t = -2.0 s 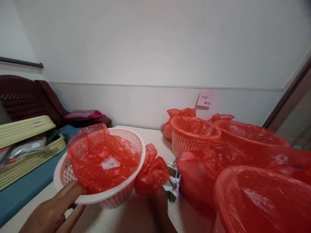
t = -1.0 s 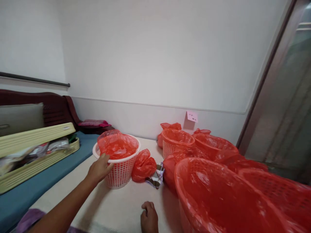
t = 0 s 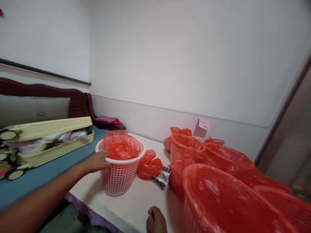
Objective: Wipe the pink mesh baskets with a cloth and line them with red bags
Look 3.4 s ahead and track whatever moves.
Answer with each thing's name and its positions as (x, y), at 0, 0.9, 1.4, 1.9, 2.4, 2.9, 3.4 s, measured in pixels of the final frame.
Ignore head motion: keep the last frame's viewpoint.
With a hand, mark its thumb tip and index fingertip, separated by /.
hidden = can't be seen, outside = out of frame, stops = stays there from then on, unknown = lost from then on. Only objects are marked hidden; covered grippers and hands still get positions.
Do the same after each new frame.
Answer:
empty red plastic bag: (149, 166) (149, 166) (151, 174) (152, 177) stops
left hand: (110, 162)/(109, 163) (109, 165)/(107, 166) (109, 166)/(107, 166) (110, 166)/(107, 166) (108, 166)/(107, 166) (108, 166)/(108, 166) (108, 168)/(108, 167)
right hand: (154, 219)/(149, 215) (150, 178)/(147, 176) (160, 183)/(157, 186) (162, 188)/(162, 178) (157, 194)/(155, 188) (153, 189)/(149, 183) (149, 191)/(144, 188)

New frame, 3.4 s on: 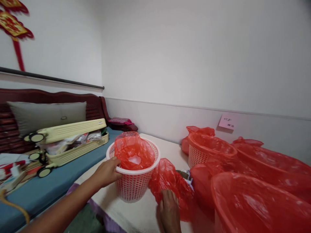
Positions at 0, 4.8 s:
pale pink mesh basket: (134, 175) (127, 166)
red plastic bag with white trash: (134, 152) (171, 151)
left hand: (119, 173)/(120, 171) (152, 201)/(155, 203)
right hand: (166, 201)/(160, 197) (147, 197)/(148, 190)

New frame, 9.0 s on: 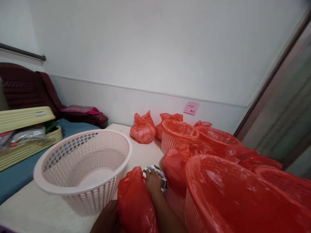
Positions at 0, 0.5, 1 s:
empty red plastic bag: (136, 202) (136, 213) (136, 225)
striped cloth: (155, 177) (158, 183) (160, 192)
right hand: (144, 177)/(147, 172) (148, 187)/(150, 180) outside/(160, 222)

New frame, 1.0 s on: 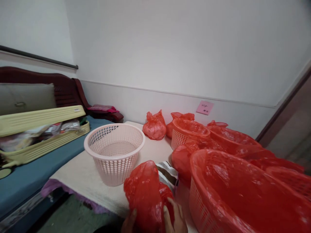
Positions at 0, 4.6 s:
empty red plastic bag: (147, 196) (166, 170)

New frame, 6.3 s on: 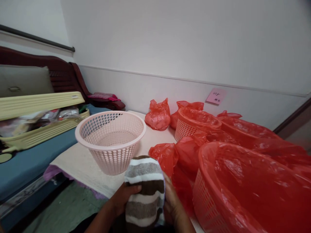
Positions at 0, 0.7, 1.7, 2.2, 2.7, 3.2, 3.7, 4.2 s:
pale pink mesh basket: (112, 141) (112, 141) (112, 141) (113, 147) (101, 212) (112, 222) (94, 219) (107, 202)
striped cloth: (144, 192) (138, 189) (149, 185) (154, 186) (166, 188) (101, 175) (155, 191) (168, 195)
left hand: (142, 187)/(146, 179) (135, 185)/(138, 175) (99, 171)/(97, 167) (84, 145)/(84, 136) (67, 205)/(85, 159) (84, 214)/(103, 179) (49, 232)/(62, 192) (46, 228)/(51, 206)
right hand: (157, 173)/(153, 167) (157, 177)/(145, 176) (158, 180)/(153, 174) unknown

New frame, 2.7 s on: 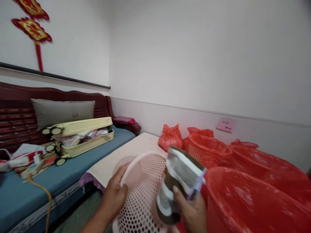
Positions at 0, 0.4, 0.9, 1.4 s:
pale pink mesh basket: (142, 193) (146, 203) (138, 196) (141, 194)
striped cloth: (178, 184) (143, 171) (170, 201) (181, 203)
left hand: (125, 186)/(132, 162) (131, 195)/(140, 177) (118, 198)/(121, 179) (112, 198)/(108, 191)
right hand: (170, 183)/(174, 172) (154, 191)/(144, 162) (172, 191)/(173, 182) (178, 189)/(180, 184)

